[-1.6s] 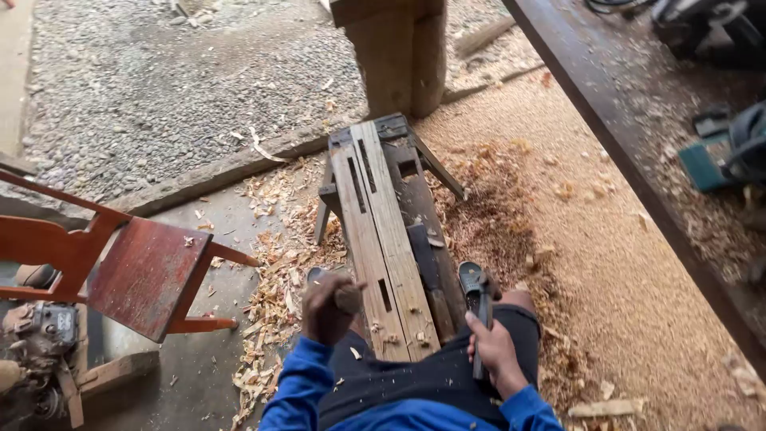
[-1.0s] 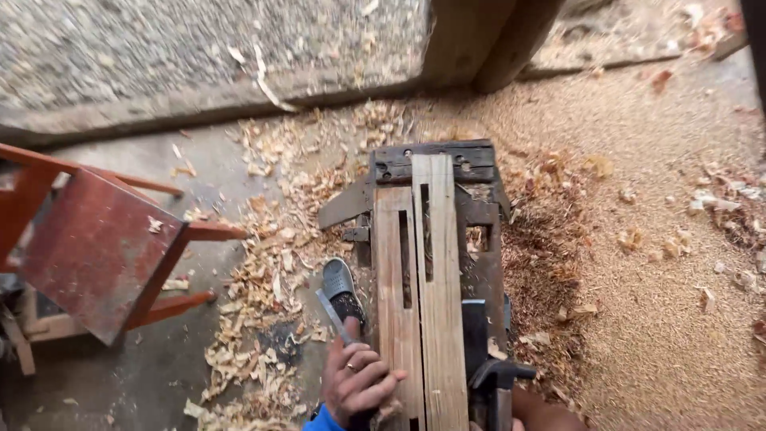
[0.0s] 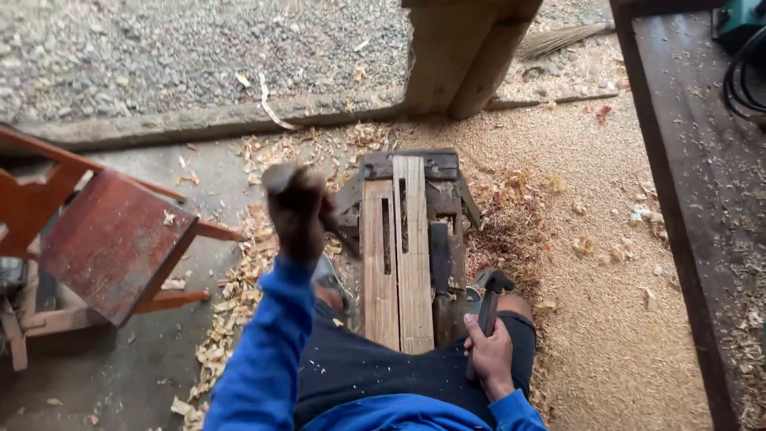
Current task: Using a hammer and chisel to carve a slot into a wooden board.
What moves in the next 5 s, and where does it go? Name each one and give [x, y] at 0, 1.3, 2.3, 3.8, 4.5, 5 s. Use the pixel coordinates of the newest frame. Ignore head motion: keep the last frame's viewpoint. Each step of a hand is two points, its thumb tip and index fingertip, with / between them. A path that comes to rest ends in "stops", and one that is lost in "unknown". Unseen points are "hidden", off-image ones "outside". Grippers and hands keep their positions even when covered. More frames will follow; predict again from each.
claw hammer: [487, 311] [406, 121] [403, 87] [412, 111] [440, 90] [397, 135]
wooden-handled chisel: [314, 210] [381, 158] [384, 172] [388, 173] [381, 159] [384, 179]
left hand: [318, 187]/[310, 173] [399, 142]/[395, 149] [404, 157]/[399, 163] [410, 160]/[404, 168] [404, 152]/[399, 160] [402, 161]/[397, 165]
right hand: [469, 319]/[471, 323] [399, 126]/[417, 139] [397, 99]/[415, 117] [413, 118]/[430, 134] [420, 56]/[425, 78] [396, 135]/[403, 135]

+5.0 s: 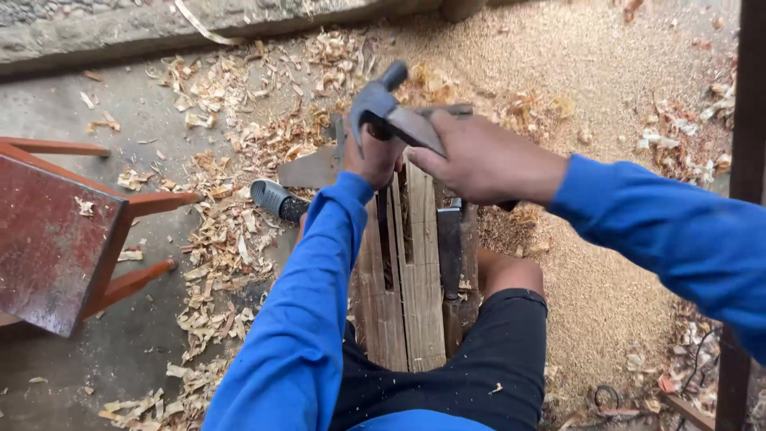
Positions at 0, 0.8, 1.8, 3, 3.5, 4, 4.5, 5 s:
claw hammer: [413, 128] [428, 67] [423, 119] [420, 149] [426, 129] [422, 54] [466, 55] [513, 139]
wooden-handled chisel: [379, 156] [387, 161] [386, 154] [388, 172] [387, 168] [390, 168] [394, 183] [352, 178]
left hand: [405, 129]/[397, 133] [417, 155]/[407, 162] [417, 138]/[407, 138] [418, 153]/[408, 163] [416, 156]/[406, 165] [417, 163]/[408, 169] [417, 174]/[409, 172] [392, 163]/[380, 174]
right hand: [416, 137]/[420, 121] [428, 123]/[441, 133] [423, 139]/[446, 141] [424, 152]/[447, 149] [422, 134]/[444, 143] [424, 93]/[448, 101] [427, 32]/[431, 52] [508, 166]/[510, 187]

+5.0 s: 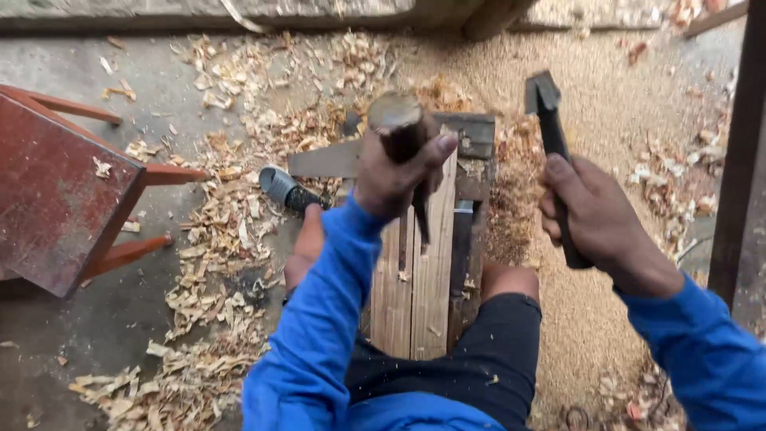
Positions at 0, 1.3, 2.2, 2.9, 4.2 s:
claw hammer: [554, 144] [619, 52] [535, 16] [462, 155] [549, 30]
wooden-handled chisel: [409, 156] [417, 155] [419, 148] [429, 223] [415, 152]
left hand: [451, 145]/[435, 156] [447, 150]/[436, 155] [444, 146]/[435, 149] [451, 223]/[446, 212] [438, 147]/[428, 146]
right hand: [547, 167]/[543, 189] [544, 89]/[532, 78] [469, 49]/[477, 67] [442, 189]/[465, 182] [475, 62]/[479, 77]

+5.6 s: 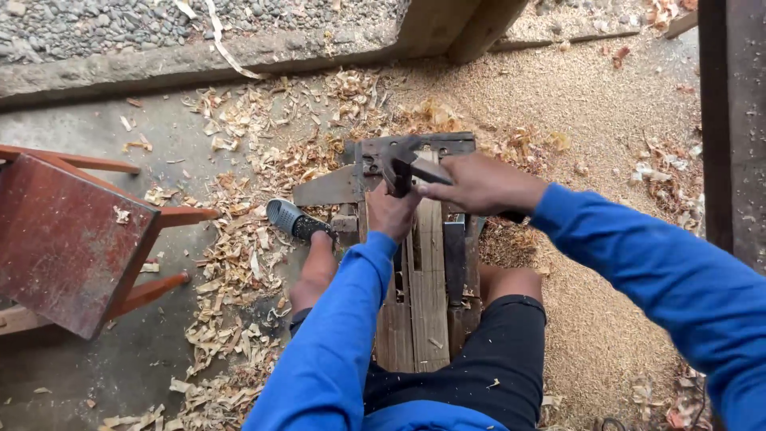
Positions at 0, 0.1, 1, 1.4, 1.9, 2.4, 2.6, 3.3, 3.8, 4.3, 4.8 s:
claw hammer: [431, 172] [444, 129] [501, 231] [547, 350] [533, 328] [534, 333] [530, 336] [532, 337] [531, 336] [537, 343] [536, 349]
wooden-handled chisel: [397, 189] [399, 190] [424, 260] [369, 292] [396, 280] [406, 280] [409, 278] [416, 282] [414, 346] [406, 338] [404, 338]
left hand: [418, 185]/[408, 181] [420, 188]/[411, 180] [453, 273]/[437, 275] [423, 309]/[410, 282] [437, 275]/[417, 277] [443, 279]/[428, 275] [447, 276]/[430, 275] [451, 283]/[432, 281] [424, 357]/[435, 357] [450, 339]/[431, 336] [403, 331]/[419, 333]
right hand: [424, 183]/[446, 179] [435, 153]/[451, 151] [480, 240]/[486, 251] [535, 335]/[532, 350] [529, 318]/[520, 332] [530, 322]/[520, 335] [528, 324]/[518, 336] [529, 325]/[520, 338] [528, 326]/[521, 340] [534, 330]/[524, 342] [531, 334]/[522, 346]

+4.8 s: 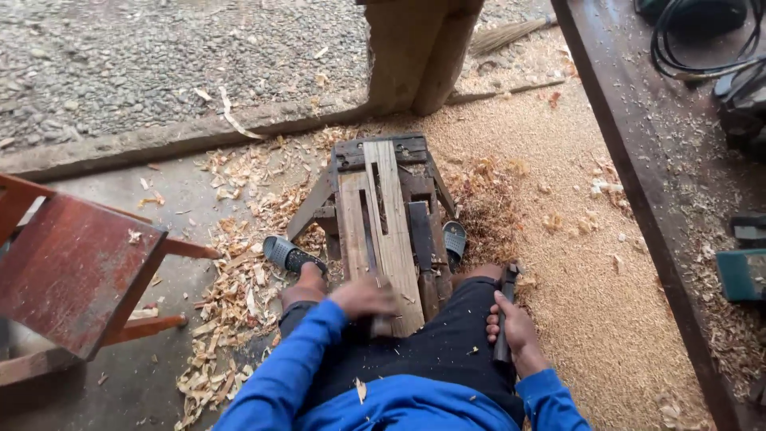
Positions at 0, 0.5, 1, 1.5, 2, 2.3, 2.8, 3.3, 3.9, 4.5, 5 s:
claw hammer: [505, 305] [496, 288] [433, 193] [379, 135] [377, 117] [374, 149] [376, 143] [378, 145] [383, 105] [345, 55] [361, 136]
wooden-handled chisel: [378, 299] [323, 146] [357, 159] [358, 164] [355, 166] [360, 173] [361, 176] [372, 207] [352, 154] [351, 156] [357, 165]
left hand: [378, 294]/[391, 293] [331, 129]/[332, 128] [375, 147]/[368, 149] [372, 149]/[363, 146] [372, 159]/[364, 158] [376, 164]/[368, 165] [375, 169]/[368, 167] [383, 199]/[376, 197] [367, 146]/[361, 145] [365, 147]/[358, 145] [374, 157]/[367, 157]
right hand: [497, 290]/[493, 306] [488, 279]/[485, 294] [425, 196]/[426, 204] [372, 144]/[392, 147] [374, 122]/[391, 132] [372, 134]/[378, 131] [370, 142]/[397, 152] [373, 154]/[396, 164] [373, 118]/[390, 133] [331, 82]/[340, 82] [359, 122]/[379, 133]

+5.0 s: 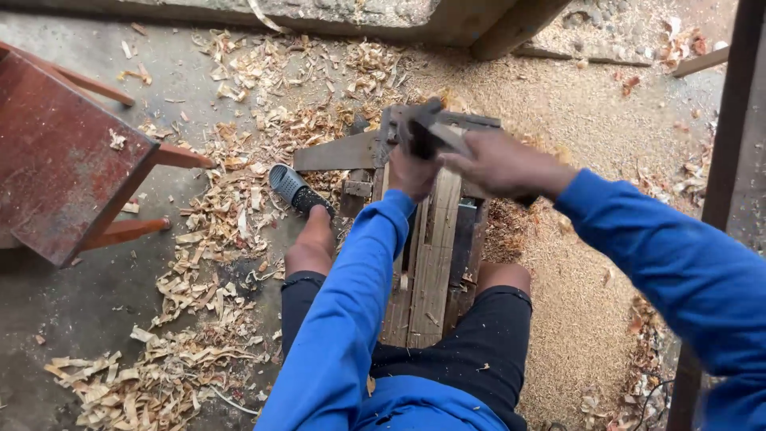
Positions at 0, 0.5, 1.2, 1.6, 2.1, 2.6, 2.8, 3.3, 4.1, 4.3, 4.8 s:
claw hammer: [452, 141] [469, 143] [470, 126] [478, 133] [527, 297] [533, 337] [533, 341] [530, 334] [532, 351] [573, 376] [523, 349]
wooden-handled chisel: [420, 150] [426, 152] [430, 154] [426, 153] [442, 248] [429, 233] [467, 182] [414, 255] [426, 261] [423, 274] [436, 263]
left hand: [445, 150]/[434, 143] [447, 157]/[439, 146] [450, 164]/[443, 155] [446, 163]/[442, 151] [473, 279]/[453, 262] [426, 241]/[427, 232] [502, 190]/[485, 172] [454, 251]/[439, 254] [459, 264]/[443, 260] [457, 275]/[445, 267] [467, 258]/[450, 260]
right hand: [459, 126]/[474, 142] [462, 144]/[484, 167] [479, 113]/[490, 141] [477, 132]/[487, 152] [523, 289]/[510, 306] [536, 329]/[519, 340] [539, 332]/[520, 342] [535, 325]/[516, 335] [522, 363]/[512, 355] [518, 398]/[531, 376] [508, 355]/[500, 357]

